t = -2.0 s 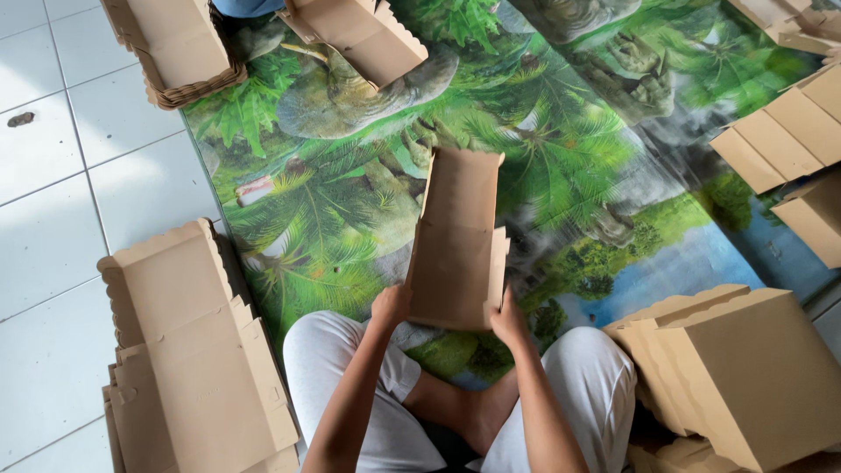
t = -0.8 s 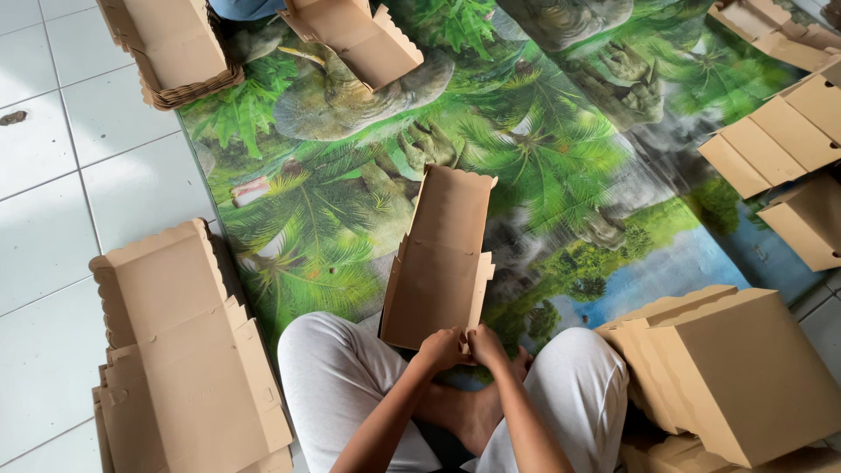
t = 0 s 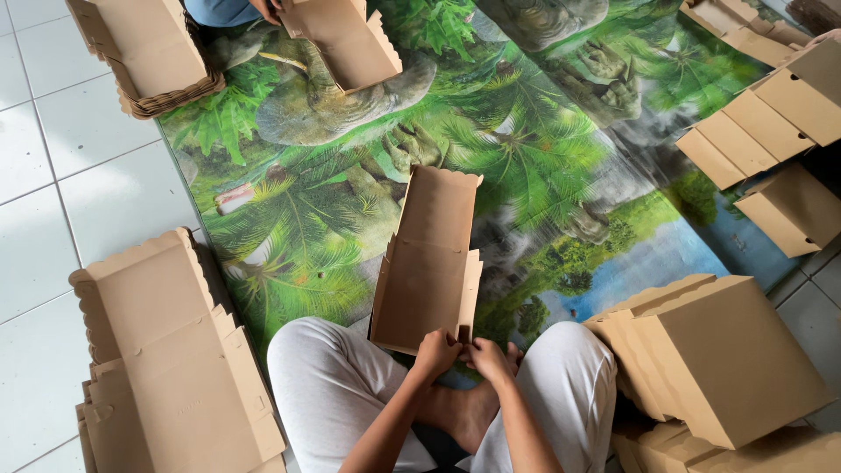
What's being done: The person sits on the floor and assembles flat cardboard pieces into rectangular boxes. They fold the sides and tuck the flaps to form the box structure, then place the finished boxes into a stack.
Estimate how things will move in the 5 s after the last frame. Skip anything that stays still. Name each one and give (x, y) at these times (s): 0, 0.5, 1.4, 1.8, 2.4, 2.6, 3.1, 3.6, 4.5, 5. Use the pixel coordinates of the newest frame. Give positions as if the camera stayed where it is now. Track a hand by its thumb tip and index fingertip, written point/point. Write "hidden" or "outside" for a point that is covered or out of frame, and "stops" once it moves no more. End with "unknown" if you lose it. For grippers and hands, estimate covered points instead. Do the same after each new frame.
brown cardboard box with scalloped lid: (428, 258) (428, 255) (428, 254) (428, 254) (429, 256) (428, 256) (442, 262) (449, 263) stops
left hand: (459, 346)/(452, 346) (457, 341)/(451, 345) (463, 344)/(451, 337) (458, 341)/(457, 336) (461, 346)/(457, 346) (457, 342)/(458, 345) (399, 328)/(403, 309) (399, 333)/(402, 338) (413, 339)/(401, 340) (412, 334)/(405, 341)
right hand: (464, 342)/(462, 349) (460, 341)/(461, 348) (461, 340)/(460, 340) (463, 341)/(461, 342) (468, 345)/(464, 345) (462, 338)/(464, 349) (478, 346)/(478, 341) (396, 352)/(405, 349) (419, 336)/(420, 352) (409, 342)/(413, 342)

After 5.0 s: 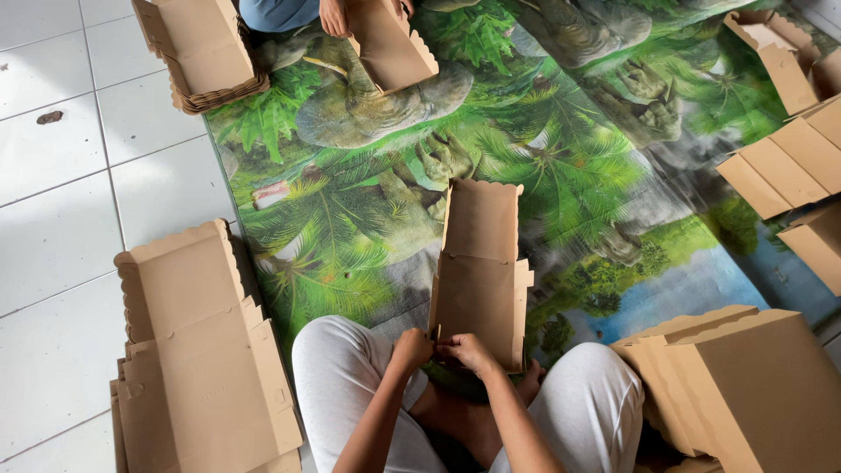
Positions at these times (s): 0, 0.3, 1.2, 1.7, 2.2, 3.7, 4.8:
brown cardboard box with scalloped lid: (478, 272) (481, 273) (481, 273) (477, 276) (472, 282) (479, 288) (467, 296)
left hand: (433, 341)/(425, 348) (443, 337)/(425, 340) (430, 348)/(429, 346) (431, 342)/(426, 326) (439, 287)/(426, 272) (439, 263)/(438, 275) (491, 323)/(486, 327)
right hand: (431, 349)/(434, 349) (438, 346)/(437, 350) (448, 345)/(446, 342) (509, 338)/(518, 323) (509, 305)/(527, 291) (493, 295)/(507, 294) (493, 308)/(498, 311)

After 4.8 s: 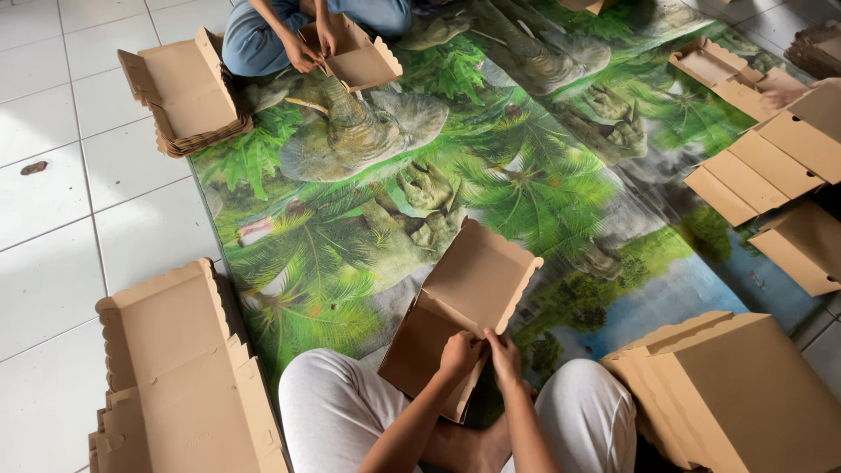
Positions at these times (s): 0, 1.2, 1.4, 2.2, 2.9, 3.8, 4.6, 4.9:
right hand: (483, 328)/(489, 331) (492, 344)/(485, 348) (490, 344)/(483, 346) (491, 344)/(488, 344) (491, 345)/(487, 342) (485, 343)/(485, 344) (485, 349)/(483, 351) (491, 347)/(488, 348)

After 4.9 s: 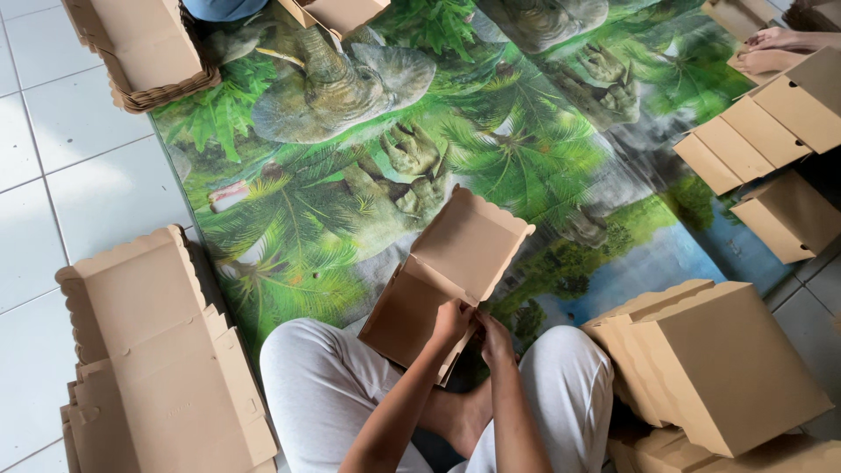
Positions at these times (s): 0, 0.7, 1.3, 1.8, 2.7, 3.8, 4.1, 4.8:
brown cardboard box with scalloped lid: (443, 285) (442, 287) (441, 287) (443, 286) (448, 278) (452, 312) stops
left hand: (472, 308)/(468, 311) (469, 308)/(465, 312) (468, 304)/(463, 312) (467, 308)/(464, 315) (424, 287)/(419, 283) (412, 294)/(413, 300) (403, 305)/(410, 308) (396, 320)/(395, 326)
right hand: (476, 312)/(473, 313) (475, 312)/(475, 314) (470, 316)/(470, 318) (463, 307)/(472, 319) (483, 302)/(485, 308) (478, 318)/(490, 315) (410, 312)/(420, 323) (404, 322)/(404, 321)

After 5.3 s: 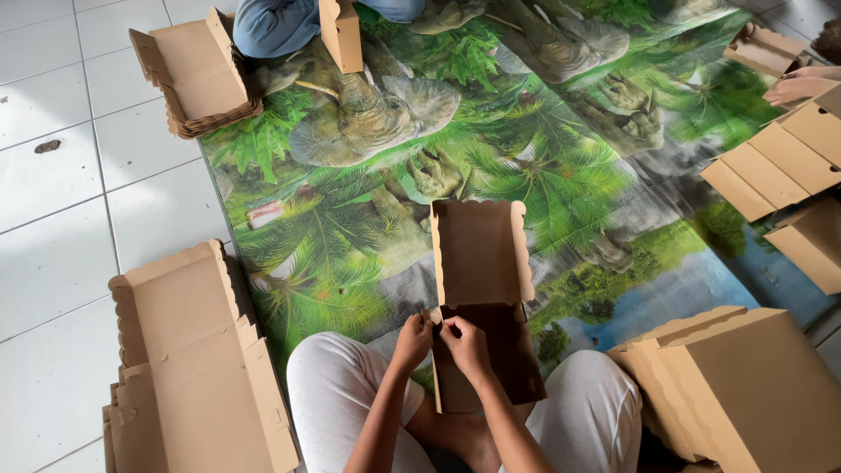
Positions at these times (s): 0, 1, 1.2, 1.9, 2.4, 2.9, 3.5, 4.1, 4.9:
brown cardboard box with scalloped lid: (482, 306) (464, 329) (465, 328) (464, 362) stops
left hand: (428, 321)/(427, 329) (423, 346)/(417, 362) (421, 348)/(415, 361) (408, 373)/(408, 375) (411, 376)/(396, 381) (410, 376)/(397, 383) (410, 373)/(400, 385) (414, 373)/(415, 357) (418, 372)/(421, 372)
right hand: (442, 326)/(442, 324) (431, 349)/(427, 354) (431, 350)/(426, 354) (416, 372)/(413, 378) (417, 375)/(413, 375) (416, 377)/(412, 374) (416, 378)/(413, 375) (418, 376)/(410, 376) (414, 385)/(410, 385)

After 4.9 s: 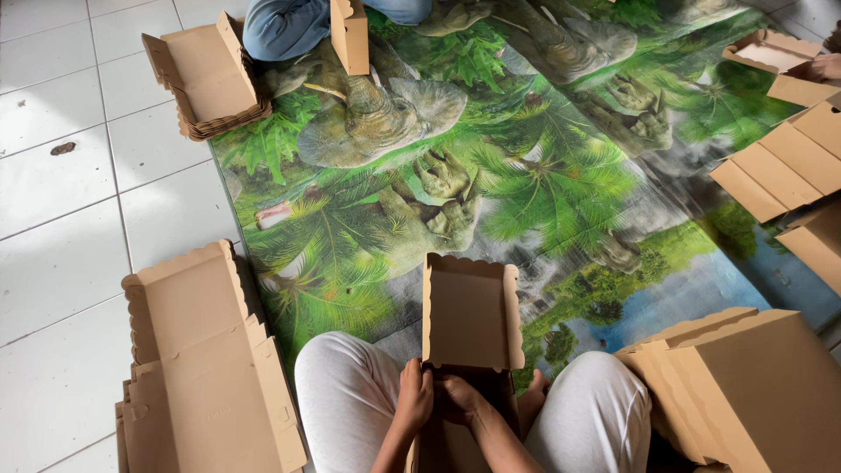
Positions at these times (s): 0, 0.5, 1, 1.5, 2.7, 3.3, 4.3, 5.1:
brown cardboard box with scalloped lid: (468, 367) (471, 366) (471, 366) (466, 361) (450, 369) (450, 374) (457, 376) (449, 385)
left hand: (426, 372)/(429, 373) (420, 380)/(433, 366) (423, 380)/(429, 363) (433, 317)/(420, 328) (407, 281)/(402, 281) (385, 289)/(399, 289) (415, 291)/(431, 295) (518, 355)/(510, 332)
right hand: (422, 386)/(418, 385) (428, 384)/(424, 387) (532, 334)/(516, 336) (509, 331)/(500, 333) (537, 311)/(539, 303) (553, 328)/(547, 319) (549, 328)/(545, 335) (512, 360)/(501, 340)

